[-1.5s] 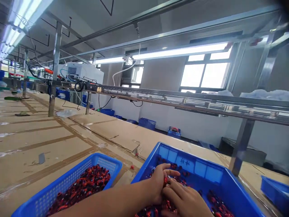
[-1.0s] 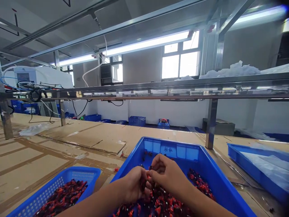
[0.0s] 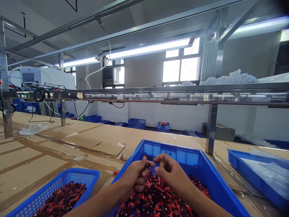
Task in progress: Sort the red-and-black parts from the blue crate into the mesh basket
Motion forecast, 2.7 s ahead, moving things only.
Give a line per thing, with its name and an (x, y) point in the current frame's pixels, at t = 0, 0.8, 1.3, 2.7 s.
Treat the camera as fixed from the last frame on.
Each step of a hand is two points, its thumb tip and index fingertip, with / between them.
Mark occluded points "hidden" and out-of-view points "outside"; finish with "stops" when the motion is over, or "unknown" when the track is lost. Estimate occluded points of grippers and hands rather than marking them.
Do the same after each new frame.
handful of red-and-black parts: (146, 168) (140, 180) (144, 187) (147, 182)
left hand: (148, 158)/(153, 166) (137, 154)/(149, 171) (142, 154)/(150, 171) (152, 177)/(152, 182)
right hand: (157, 168)/(155, 162) (160, 165)/(158, 170) (146, 192)/(142, 186) (148, 186)/(147, 180)

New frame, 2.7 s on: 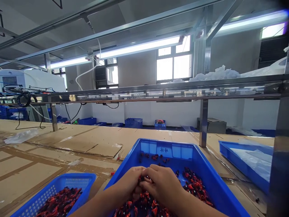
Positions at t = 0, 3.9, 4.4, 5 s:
handful of red-and-black parts: (143, 180) (41, 214) hidden hidden
right hand: (144, 183)/(143, 178) (40, 192)/(41, 204) (142, 156)/(146, 159) (153, 180)/(155, 179)

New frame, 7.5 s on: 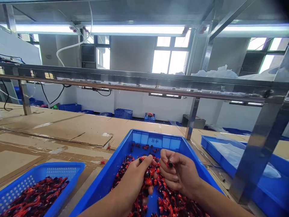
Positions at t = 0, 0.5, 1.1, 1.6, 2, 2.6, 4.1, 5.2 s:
left hand: (153, 153)/(156, 160) (160, 164)/(160, 173) (154, 172)/(161, 166) (153, 171)/(160, 171) (157, 171)/(159, 174) (155, 159)/(155, 149) (159, 163)/(160, 161) (154, 152)/(155, 165)
right hand: (170, 162)/(169, 163) (168, 156)/(168, 162) (153, 175)/(147, 167) (156, 174)/(150, 161) (158, 170)/(153, 162) (156, 160)/(153, 158) (164, 153)/(170, 166) (162, 162)/(161, 166)

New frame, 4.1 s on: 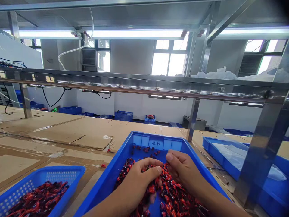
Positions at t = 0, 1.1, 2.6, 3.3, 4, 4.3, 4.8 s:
handful of red-and-black parts: (154, 180) (147, 181) (145, 177) (140, 174) (146, 180) (150, 180) (148, 180)
left hand: (161, 166)/(162, 164) (156, 154)/(157, 168) (150, 149)/(153, 162) (144, 146)/(147, 156) (147, 152)/(154, 168) (150, 155)/(158, 170) (151, 153)/(154, 168)
right hand: (166, 155)/(172, 169) (164, 164)/(163, 169) (161, 162)/(165, 170) (156, 181)/(154, 177) (155, 167)/(157, 177) (149, 182)/(150, 182) (159, 173)/(152, 163)

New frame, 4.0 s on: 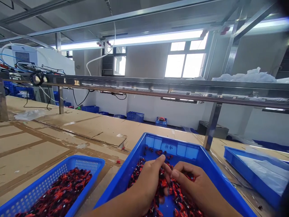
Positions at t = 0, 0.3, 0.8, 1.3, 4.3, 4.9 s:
handful of red-and-black parts: (163, 180) (167, 181) (166, 180) (163, 167) hidden hidden
left hand: (164, 153)/(170, 170) (167, 157)/(174, 173) (169, 154)/(171, 170) (169, 165)/(167, 166) unknown
right hand: (173, 169)/(175, 179) (166, 182)/(166, 183) (177, 175)/(169, 164) (182, 176)/(174, 166) (72, 184)/(65, 186) (150, 203)/(152, 189)

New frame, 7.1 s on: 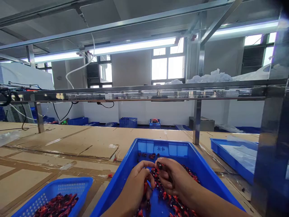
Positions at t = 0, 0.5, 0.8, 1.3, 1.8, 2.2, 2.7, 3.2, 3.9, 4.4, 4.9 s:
handful of red-and-black parts: (149, 181) (148, 183) (148, 182) (144, 184) (148, 189) (150, 191) (148, 187) (148, 188) (149, 190) (157, 189) (155, 173)
left hand: (150, 169)/(155, 164) (151, 159)/(153, 157) (152, 160)/(153, 176) (147, 163)/(152, 170) (145, 158)/(160, 178) (146, 161)/(160, 190) (144, 155)/(159, 169) (144, 155)/(158, 167) (144, 159)/(153, 160) (155, 171)/(155, 163) (156, 167)/(156, 171)
right hand: (158, 159)/(158, 167) (151, 169)/(151, 171) (156, 172)/(152, 167) (154, 176)/(154, 172) (147, 186)/(145, 182) (149, 178)/(153, 182) (159, 166)/(160, 174) (160, 165)/(162, 174) (149, 182)/(149, 183) (149, 188)/(157, 197) (158, 163)/(164, 170)

